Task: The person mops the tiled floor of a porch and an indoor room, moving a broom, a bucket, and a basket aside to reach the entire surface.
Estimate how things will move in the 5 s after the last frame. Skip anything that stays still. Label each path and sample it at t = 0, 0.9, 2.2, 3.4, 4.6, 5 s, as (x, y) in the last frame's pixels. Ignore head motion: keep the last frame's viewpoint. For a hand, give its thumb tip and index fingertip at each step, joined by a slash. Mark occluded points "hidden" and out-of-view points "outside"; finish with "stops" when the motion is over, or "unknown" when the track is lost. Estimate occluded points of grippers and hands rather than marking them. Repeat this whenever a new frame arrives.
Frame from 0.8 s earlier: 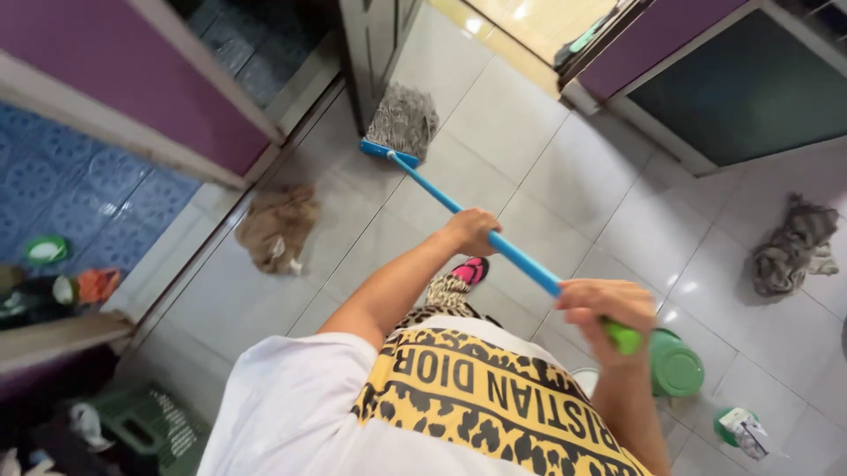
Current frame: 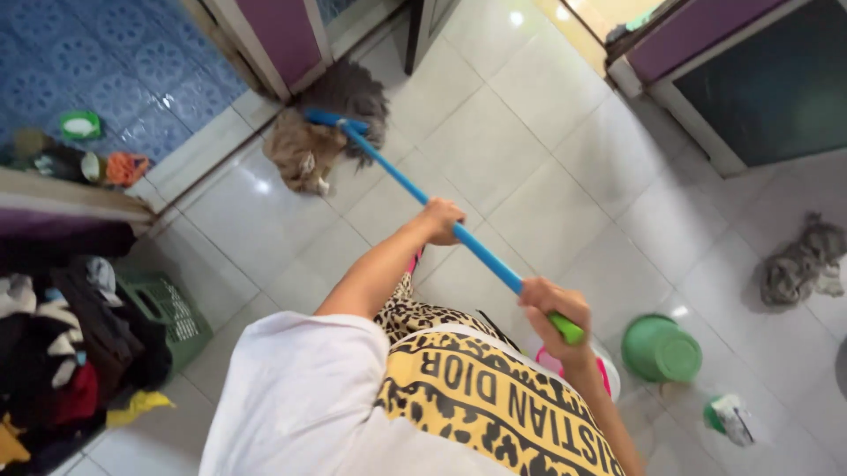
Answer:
blue-handled mop with grey strings: (413, 190) (305, 396) (178, 444) outside (353, 336) (354, 191)
left hand: (464, 241)/(459, 228) (397, 387)/(397, 384) (280, 432)/(270, 420) outside (421, 360)/(416, 355) (407, 242)/(393, 235)
right hand: (530, 307)/(541, 318) outside outside outside outside (364, 347)/(378, 350)

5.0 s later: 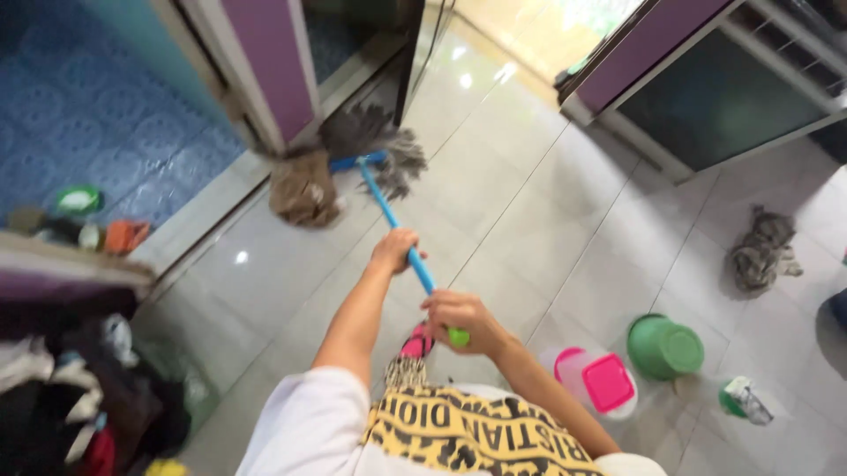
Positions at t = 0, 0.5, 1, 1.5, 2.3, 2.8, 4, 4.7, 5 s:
blue-handled mop with grey strings: (386, 212) (420, 200) (425, 129) (503, 112) (517, 76) (498, 35) (661, 168) (729, 224) (781, 217)
left hand: (428, 262)/(414, 257) (464, 238)/(445, 241) (465, 193)/(448, 191) (525, 200)/(521, 196) (555, 163)/(535, 163) (494, 125)/(497, 111) (614, 240)/(629, 233) (701, 285)/(692, 277) (637, 262)/(651, 247)
right hand: (430, 333)/(444, 332) (508, 290)/(540, 288) (506, 190)/(528, 201) (589, 124)/(603, 149) (577, 102)/(589, 125) (491, 102)/(503, 100) (653, 198)/(653, 207) (719, 248)/(726, 265) (719, 245)/(726, 255)

